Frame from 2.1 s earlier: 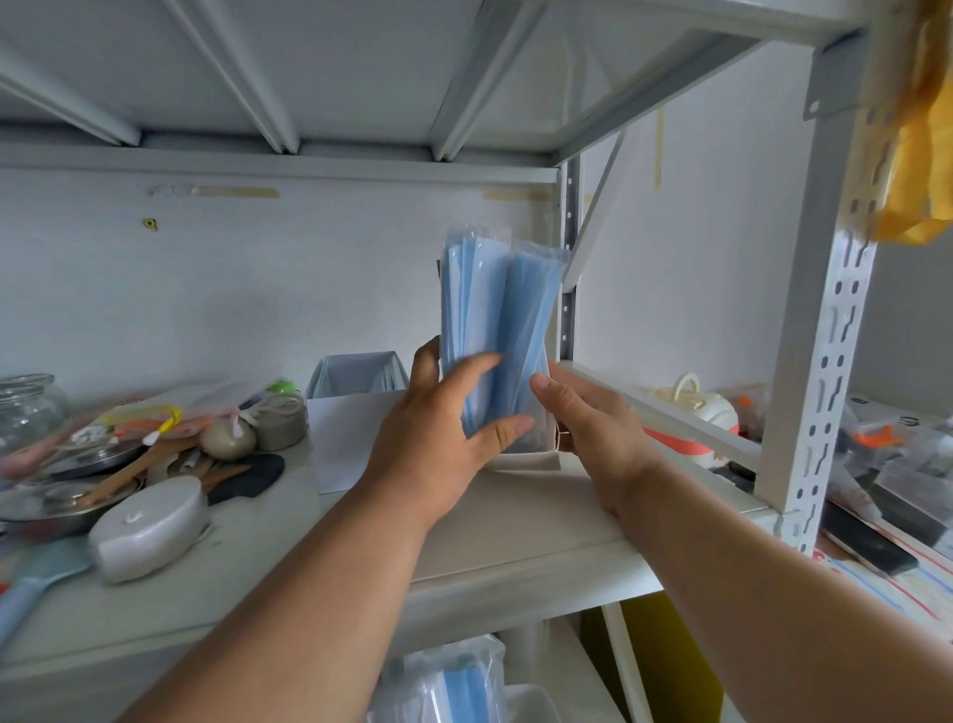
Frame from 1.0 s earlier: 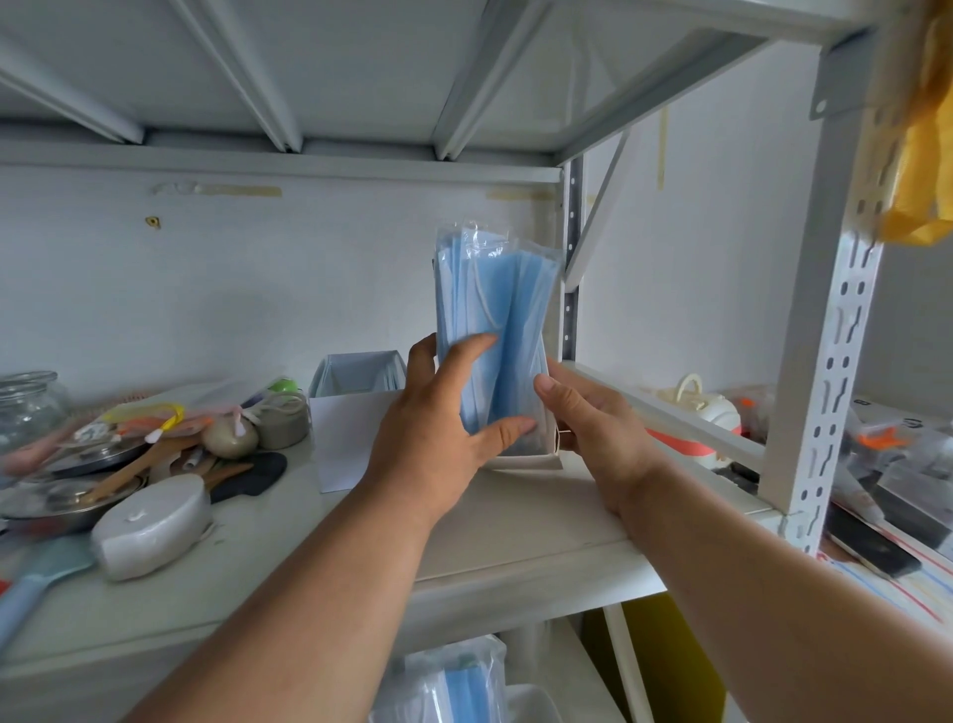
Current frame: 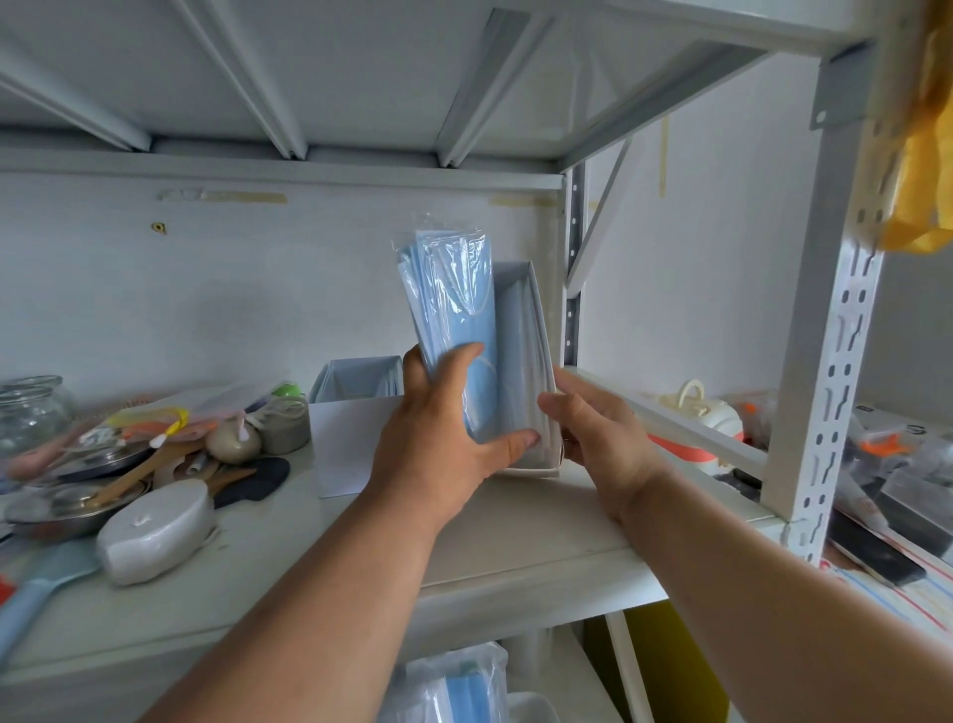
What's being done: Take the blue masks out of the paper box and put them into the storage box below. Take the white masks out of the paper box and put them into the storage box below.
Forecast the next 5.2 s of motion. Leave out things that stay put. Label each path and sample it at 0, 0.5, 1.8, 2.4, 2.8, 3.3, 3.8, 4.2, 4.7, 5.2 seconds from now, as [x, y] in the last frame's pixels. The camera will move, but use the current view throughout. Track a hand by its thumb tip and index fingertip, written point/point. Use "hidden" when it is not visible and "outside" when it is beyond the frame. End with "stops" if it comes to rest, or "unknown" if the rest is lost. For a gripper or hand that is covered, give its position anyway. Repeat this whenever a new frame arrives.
stack of wrapped blue masks: [457, 331] [453, 327] [415, 215] [183, 375] [148, 574] [303, 471] [322, 547] [321, 497] stops
stack of wrapped white masks: [518, 373] [518, 370] hidden hidden hidden hidden hidden hidden [496, 372] [493, 378]
white paper box: [511, 370] [511, 370] [515, 377] [514, 375] [513, 378] [515, 379] [513, 380] [506, 378] [486, 367] [483, 371]
left hand: [535, 437]/[481, 345] [520, 422]/[475, 342] [427, 340]/[425, 274] [289, 441]/[258, 341] [296, 537]/[272, 431] [340, 487]/[324, 402] [346, 511]/[351, 452] [392, 410]/[382, 374] [529, 411]/[488, 372] [505, 415]/[488, 392]
right hand: [546, 398]/[536, 376] [544, 398]/[537, 370] [556, 369]/[552, 368] [559, 372]/[569, 422] [553, 373]/[556, 422] [553, 368]/[556, 410] [559, 371]/[551, 410] [550, 379]/[551, 416] [532, 392]/[529, 366] [528, 390]/[526, 367]

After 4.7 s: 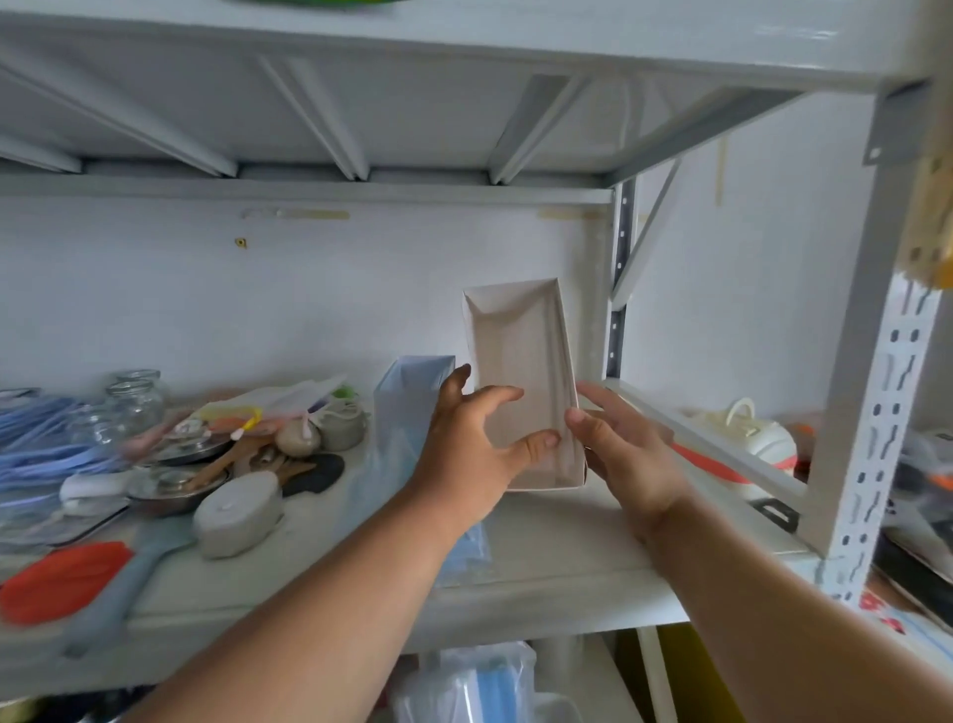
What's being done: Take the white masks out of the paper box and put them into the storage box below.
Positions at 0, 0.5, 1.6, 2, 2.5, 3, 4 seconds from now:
left hand: [562, 431]/[526, 390] [540, 432]/[525, 408] [520, 428]/[525, 420] [524, 422]/[513, 429] [522, 425]/[534, 391] [548, 440]/[535, 398] [551, 445]/[528, 393]

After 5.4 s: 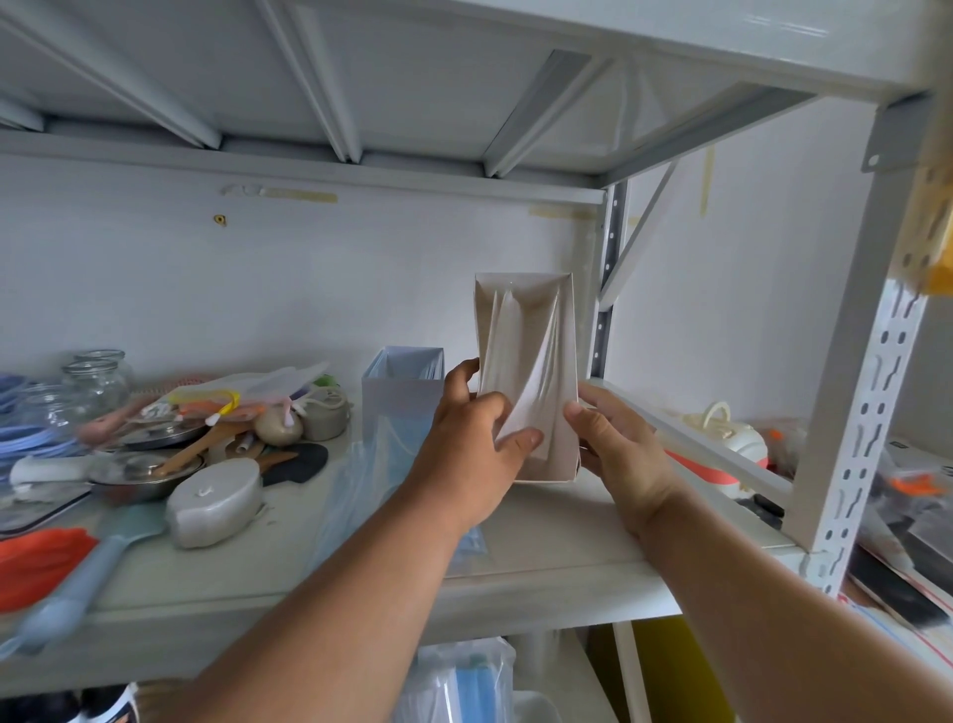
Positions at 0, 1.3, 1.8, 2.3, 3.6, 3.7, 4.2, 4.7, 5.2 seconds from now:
stack of wrapped white masks: [524, 379] [517, 378] [515, 374] [516, 374] [508, 372] [507, 372] [512, 373] [506, 373] [503, 371]
white paper box: [529, 377] [529, 378] [530, 377] [530, 377] [526, 378] [524, 378] [524, 379] [516, 378] [508, 380]
left hand: [537, 427]/[510, 440] [523, 428]/[526, 438] [500, 417]/[520, 399] [505, 416]/[522, 382] [524, 431]/[480, 321] [524, 429]/[469, 323] [524, 433]/[499, 332] [552, 414]/[466, 322] [541, 404]/[487, 362]
right hand: [569, 403]/[557, 386] [568, 402]/[553, 401] [568, 407]/[569, 408] [567, 405]/[560, 410] [568, 399]/[553, 400] [566, 400]/[553, 397] [564, 399]/[552, 387] [565, 406]/[555, 382] [556, 403]/[553, 378]

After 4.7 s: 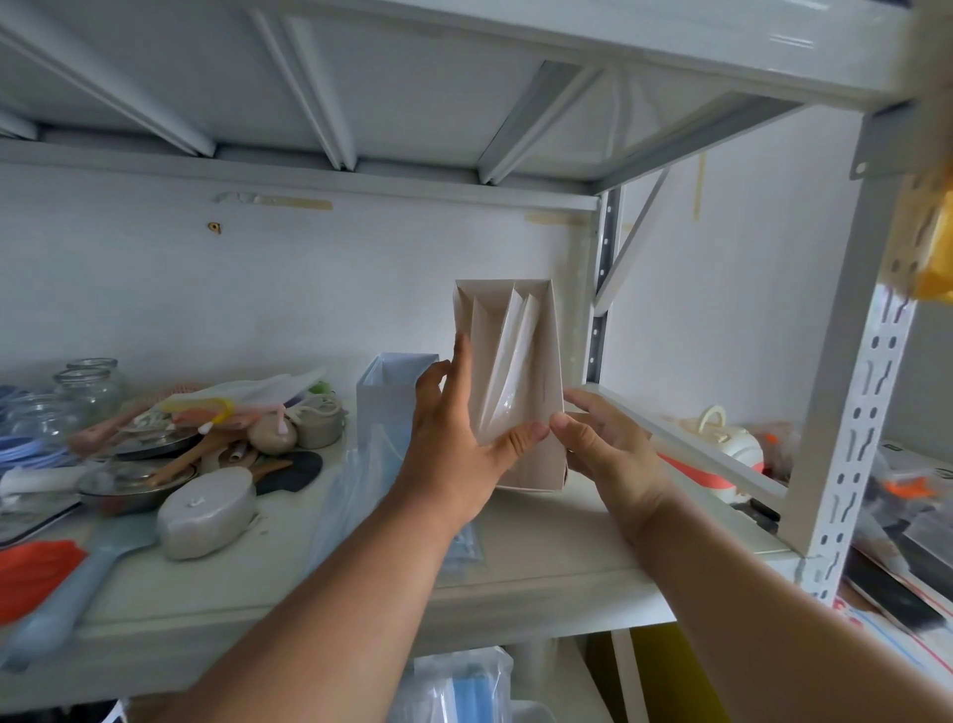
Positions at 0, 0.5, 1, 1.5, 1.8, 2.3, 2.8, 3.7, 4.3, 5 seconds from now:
stack of wrapped white masks: [500, 380] [498, 378] [501, 376] [509, 357] [460, 336] [450, 340] [464, 345] [516, 378] [533, 407] [556, 394]
white paper box: [511, 385] [503, 387] [501, 389] [528, 412] [535, 392] [539, 392] [543, 405] [508, 408] [483, 410] [483, 410]
left hand: [546, 421]/[460, 328] [536, 410]/[482, 368] [505, 412]/[490, 406] [495, 389]/[483, 382] [465, 379]/[461, 403] [456, 370]/[456, 392] [465, 372]/[469, 387] [517, 400]/[505, 402] [546, 435]/[537, 413] [550, 423]/[525, 394]
right hand: [559, 413]/[550, 388] [550, 409]/[549, 384] [548, 412]/[545, 384] [564, 404]/[553, 437] [568, 399]/[568, 444] [584, 387]/[561, 422] [583, 384]/[569, 382] [573, 399]/[554, 401] [546, 417]/[567, 427] [563, 404]/[581, 426]

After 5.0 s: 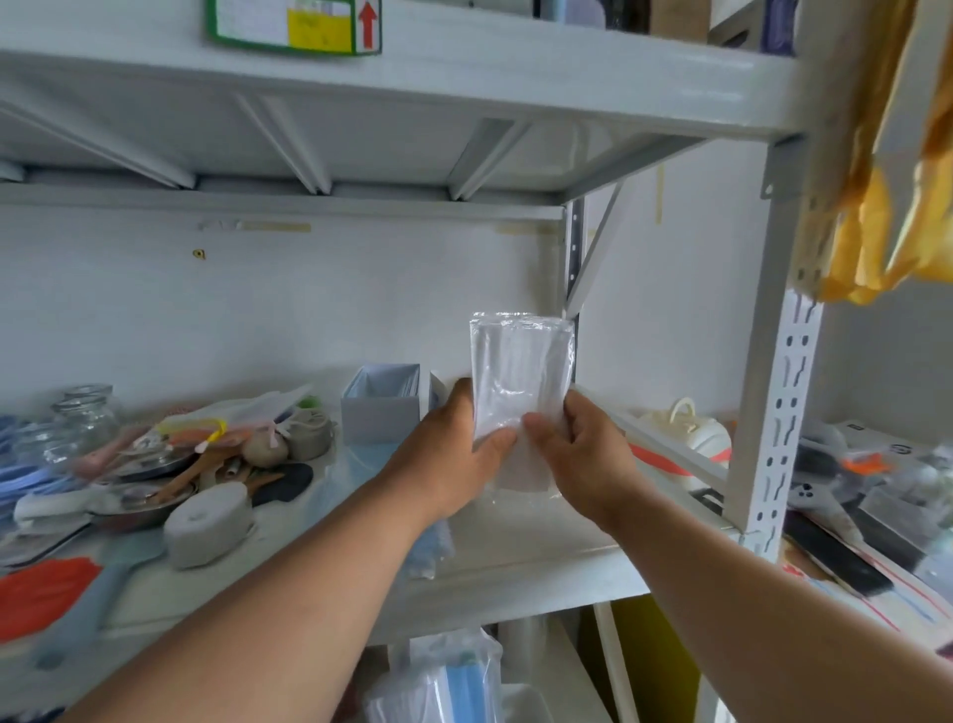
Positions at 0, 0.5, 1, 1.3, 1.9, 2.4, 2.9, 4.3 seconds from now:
stack of wrapped white masks: [520, 400] [529, 368] outside outside outside outside outside outside
left hand: [514, 426]/[492, 401] [485, 372]/[474, 355] [464, 514]/[447, 439] outside/[433, 659] outside outside outside [362, 679]/[344, 618]
right hand: [524, 408]/[544, 427] [544, 374]/[555, 382] [494, 490]/[517, 493] [504, 692]/[508, 680] outside outside outside [428, 682]/[435, 644]

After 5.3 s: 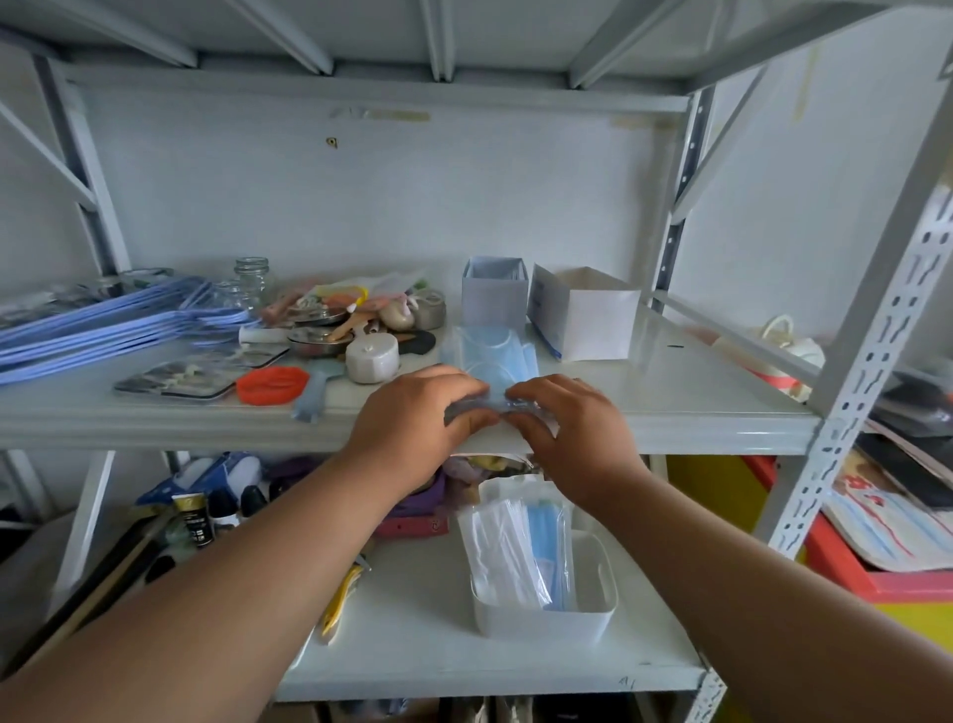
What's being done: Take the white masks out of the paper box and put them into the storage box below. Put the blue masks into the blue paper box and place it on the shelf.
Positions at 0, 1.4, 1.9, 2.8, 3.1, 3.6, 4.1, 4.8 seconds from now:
stack of wrapped blue masks: [490, 368] [542, 460] [551, 512] [578, 588] [580, 568] [580, 535] [579, 547] [581, 569]
left hand: [500, 410]/[485, 388] [548, 495]/[527, 449] [514, 529]/[514, 507] [588, 585]/[565, 554] [568, 560]/[544, 567] [563, 525]/[549, 514] [570, 536]/[541, 483] [544, 493]/[537, 470]
right hand: [516, 410]/[515, 396] [551, 453]/[542, 455] [580, 523]/[575, 527] [591, 583]/[584, 585] [593, 569]/[592, 562] [589, 531]/[594, 523] [588, 554]/[605, 532] [576, 490]/[571, 484]

